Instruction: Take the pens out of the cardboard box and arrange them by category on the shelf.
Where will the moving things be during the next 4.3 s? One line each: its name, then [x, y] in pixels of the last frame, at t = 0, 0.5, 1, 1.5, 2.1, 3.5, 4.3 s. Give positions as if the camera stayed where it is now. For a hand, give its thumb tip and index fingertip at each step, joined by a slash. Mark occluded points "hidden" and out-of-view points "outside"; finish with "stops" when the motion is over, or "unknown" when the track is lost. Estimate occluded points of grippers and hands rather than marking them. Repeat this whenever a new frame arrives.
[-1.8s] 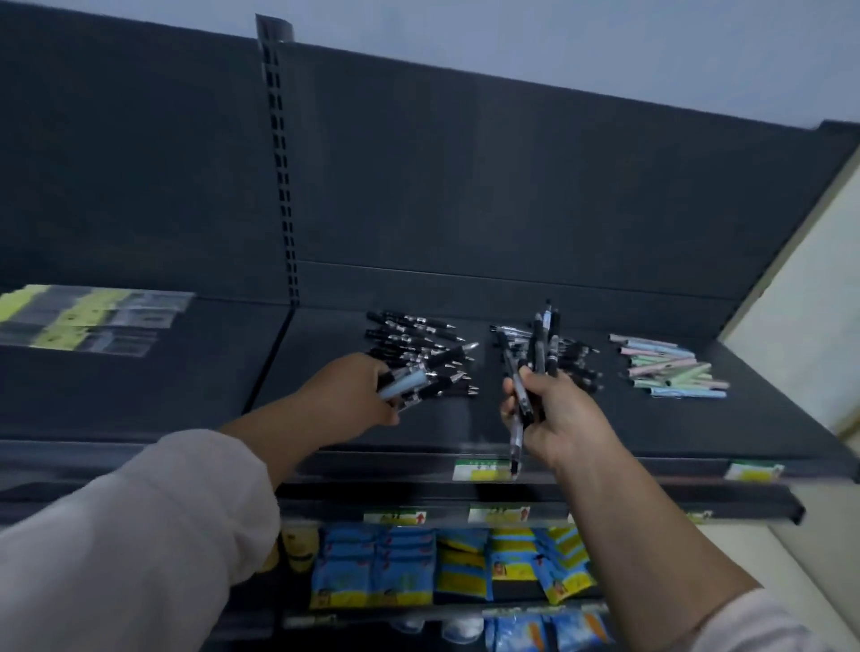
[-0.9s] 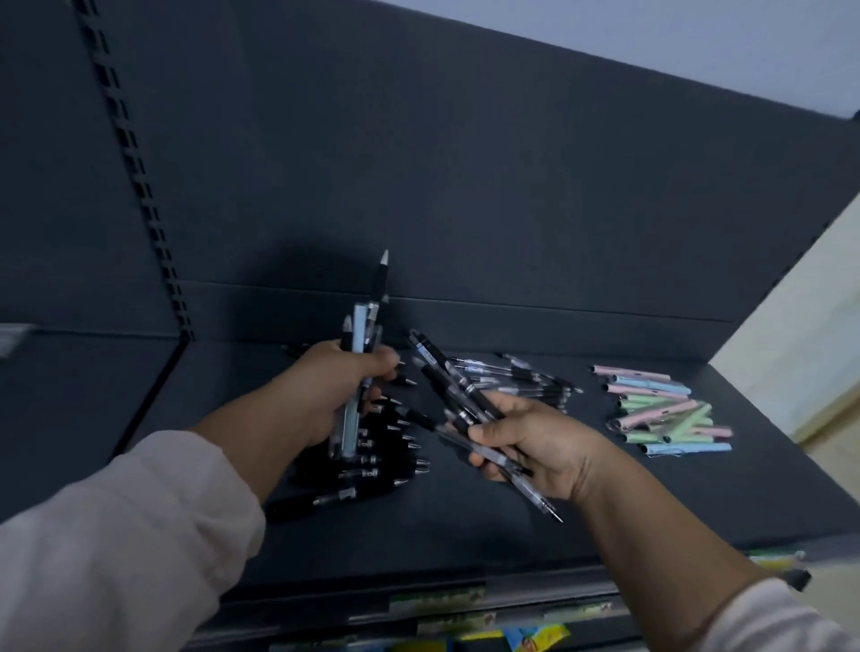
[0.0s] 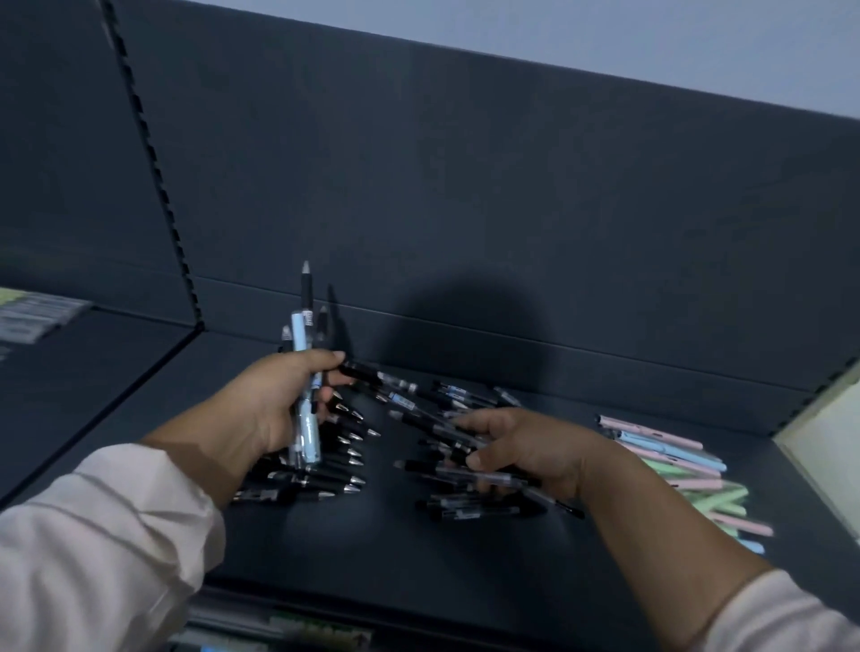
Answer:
bunch of black and clear pens: [450, 433] [408, 417] [459, 433] [529, 447] [522, 425] [510, 388] [505, 395]
light blue pen: [305, 387] [206, 381] [351, 389] [383, 387] [376, 391] [396, 419] [391, 434]
black click pen: [309, 320] [222, 322] [368, 316] [387, 316] [357, 326] [406, 347] [403, 358]
left hand: [346, 361]/[341, 366] [247, 358]/[234, 363] [395, 370]/[392, 365] [420, 375]/[413, 364] [408, 373]/[403, 368] [433, 400]/[432, 398] [429, 414]/[426, 412]
right hand: [465, 466]/[437, 436] [414, 442]/[388, 411] [450, 450]/[425, 419] [531, 462]/[505, 423] [502, 412]/[505, 392] [503, 412]/[505, 399] [502, 422]/[507, 413]

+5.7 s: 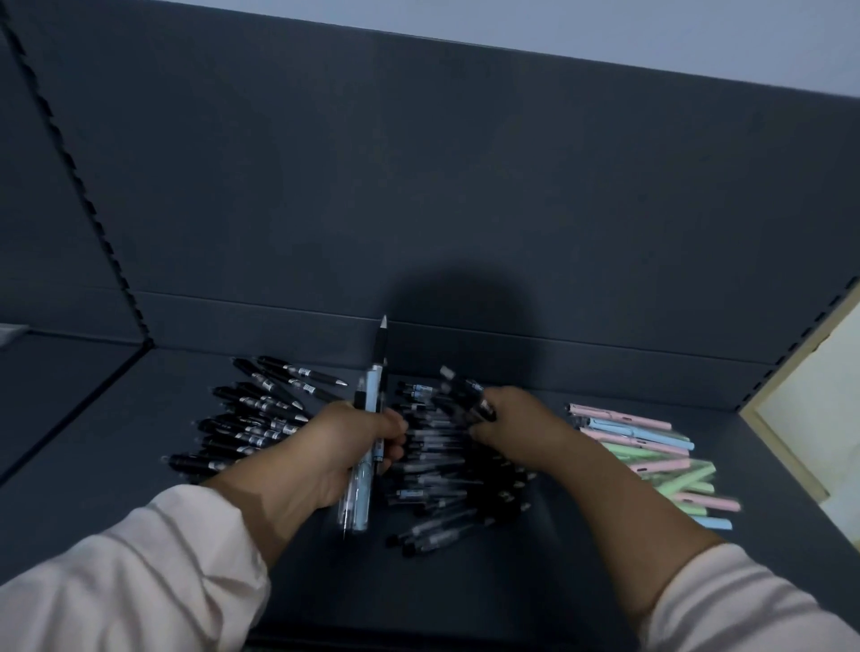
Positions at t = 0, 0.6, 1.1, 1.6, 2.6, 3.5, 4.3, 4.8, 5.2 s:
bunch of black and clear pens: [472, 398] [533, 429] [510, 442] [495, 408] hidden hidden hidden hidden hidden
light blue pen: [367, 448] [384, 441] [403, 441] [373, 441] [136, 487] [276, 463] [473, 435] [281, 375] [289, 383]
black click pen: [379, 368] [419, 370] [436, 371] [397, 360] [225, 381] [175, 374] stops
clear pen with black grip: hidden hidden hidden hidden [250, 412] [433, 397] hidden hidden hidden
clear pen with black grip: hidden hidden hidden hidden [106, 526] [243, 505] [471, 419] [342, 426] [373, 412]
left hand: [407, 426]/[405, 424] [434, 425]/[427, 419] [451, 421]/[447, 417] [406, 407]/[424, 406] [185, 427]/[206, 433] [323, 423]/[334, 439] [420, 444]/[419, 438] [220, 403]/[220, 400] [223, 403]/[219, 401]
right hand: [473, 426]/[475, 426] [521, 393]/[518, 391] [512, 425]/[503, 412] [497, 379]/[472, 390] [292, 386]/[287, 382] [464, 392]/[480, 374] [523, 412]/[532, 414] [396, 416]/[394, 408] [420, 390]/[411, 391]

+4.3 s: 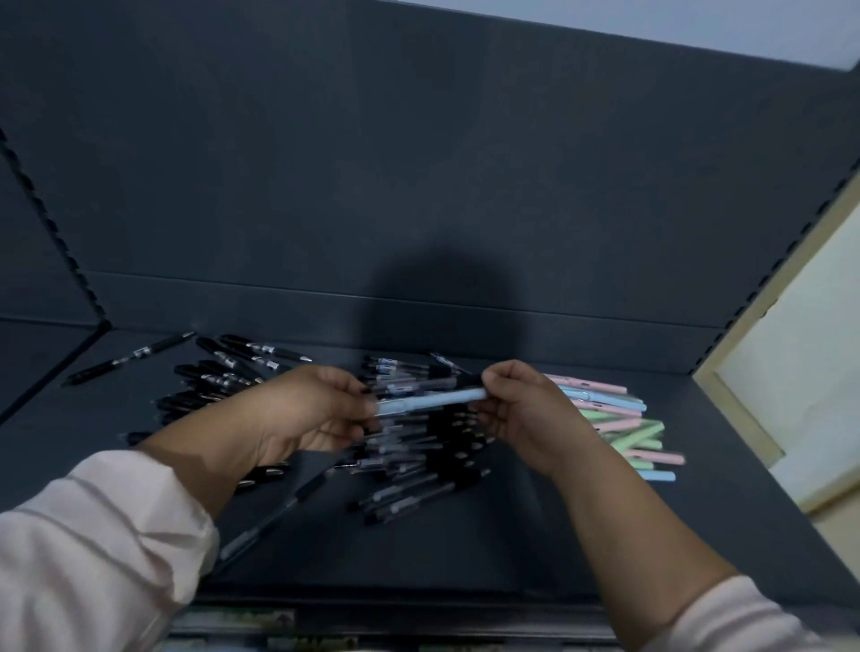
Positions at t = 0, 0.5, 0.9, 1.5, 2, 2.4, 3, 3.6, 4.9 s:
light blue pen: [430, 401] [238, 348] [247, 355] [483, 393] [586, 393] [594, 396] stops
black click pen: [130, 358] [130, 358] [130, 358] [130, 358] [130, 358] [130, 358] [130, 358] [130, 358] [243, 363]
clear pen with black grip: [275, 516] [275, 516] [275, 516] [275, 516] [275, 516] [275, 516] [284, 488] [373, 405] hidden
clear pen with black grip: [427, 386] [302, 398] [334, 383] hidden hidden hidden hidden hidden hidden
left hand: [376, 411]/[375, 405] [172, 376]/[171, 373] [174, 376]/[168, 374] [450, 392]/[448, 390] [495, 402]/[498, 395] [348, 427]/[344, 425] [254, 504]/[252, 500] [345, 407]/[347, 398] [173, 369]/[179, 370]
right hand: [479, 378]/[486, 379] [356, 387]/[353, 378] [380, 361]/[370, 361] [519, 379]/[519, 373] [627, 391]/[614, 381] [431, 414]/[421, 399] [329, 461]/[311, 437] [428, 416]/[421, 396] [263, 371]/[266, 361]

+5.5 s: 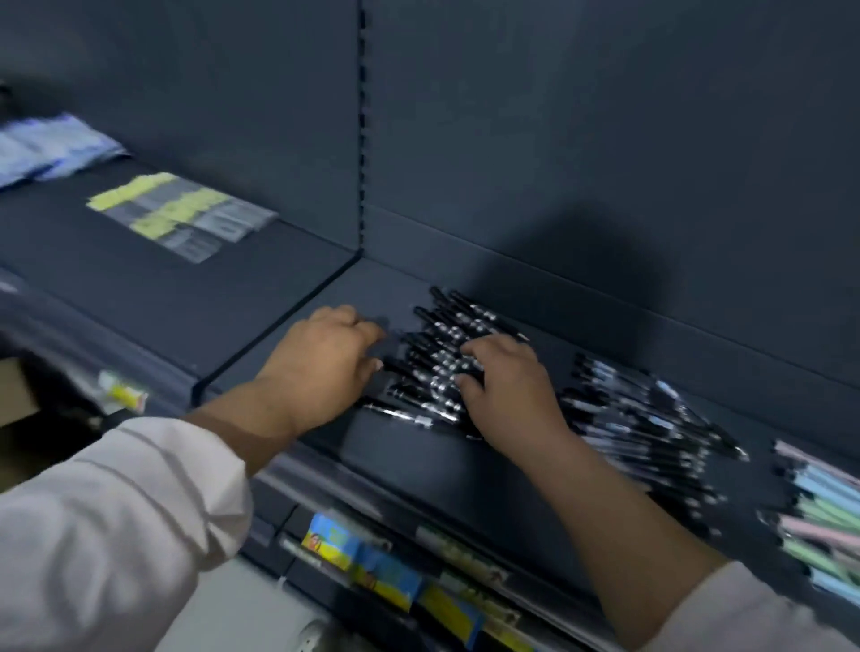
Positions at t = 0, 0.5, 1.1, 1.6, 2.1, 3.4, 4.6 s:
left hand: [381, 358]/[382, 328] outside outside outside outside outside outside
right hand: [459, 373]/[462, 348] [123, 450]/[136, 371] outside outside outside outside outside

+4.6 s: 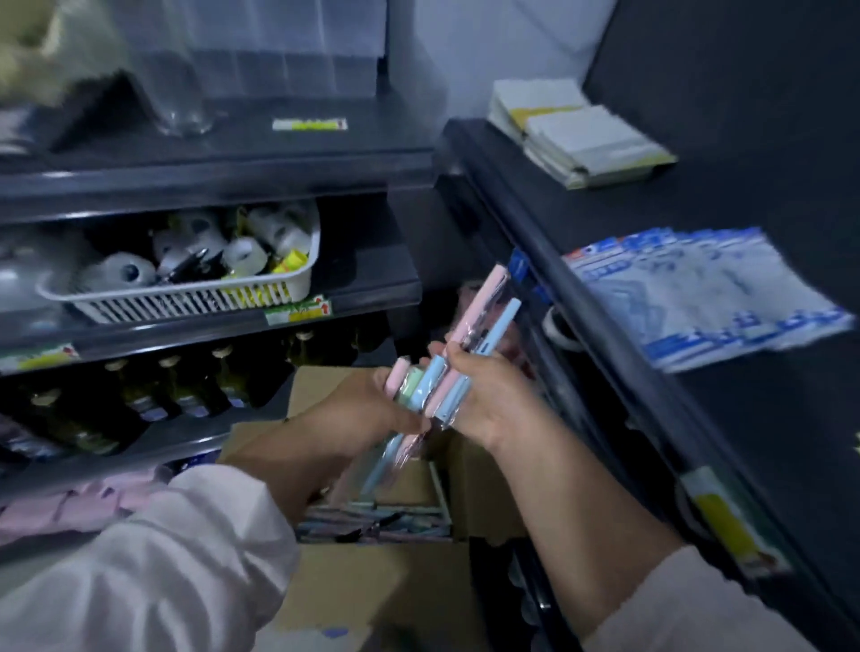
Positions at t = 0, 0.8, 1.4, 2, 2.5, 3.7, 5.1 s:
bunch of pink, green and blue pens: [400, 410] outside hidden hidden hidden hidden hidden
bunch of pink, blue and black pens: [470, 343] outside hidden hidden hidden hidden hidden
left hand: [427, 429]/[427, 400] outside unknown
right hand: [444, 350]/[434, 349] outside unknown

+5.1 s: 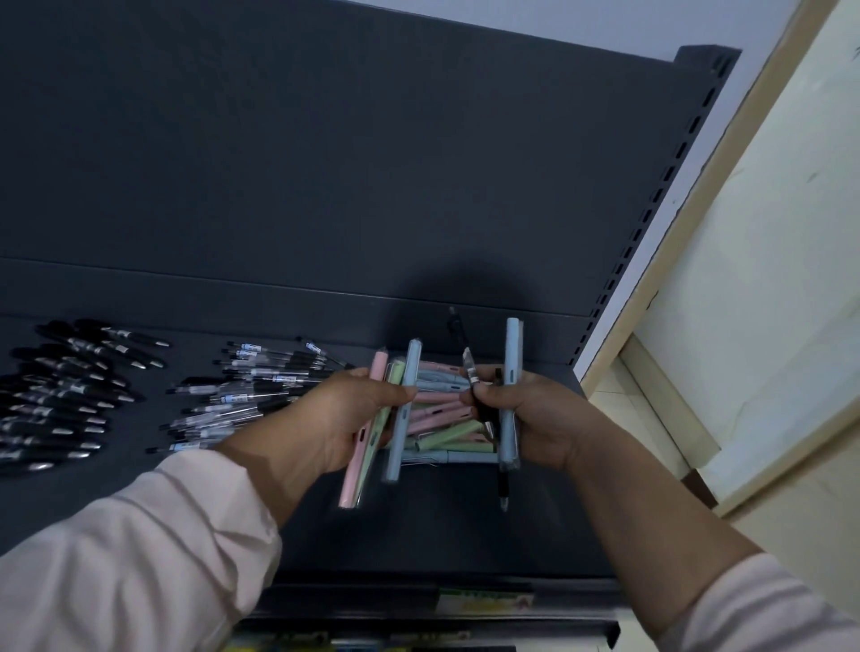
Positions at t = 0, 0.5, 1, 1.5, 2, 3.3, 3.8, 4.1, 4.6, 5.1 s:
bunch of pink, green and blue pens: [380, 423] [209, 420] outside outside [11, 470] [304, 400] [418, 398] [460, 485] [468, 490] hidden
bunch of pink, blue and black pens: [500, 397] [349, 368] [98, 377] [101, 338] [175, 346] [335, 372] [440, 385] [466, 465] [475, 470] hidden
left hand: [419, 395]/[409, 387] [246, 383]/[236, 374] outside outside [52, 421]/[44, 416] [322, 354]/[341, 358] [403, 370]/[426, 398] [462, 482]/[447, 398] [479, 515]/[447, 426] [323, 526]/[297, 453]
right hand: [469, 393]/[460, 379] [306, 388]/[308, 377] [57, 420]/[63, 405] [79, 352]/[49, 340] [171, 384]/[151, 372] [312, 412]/[318, 346] [431, 430]/[427, 377] [479, 495]/[448, 446] [499, 498]/[478, 428] [373, 479]/[370, 421]

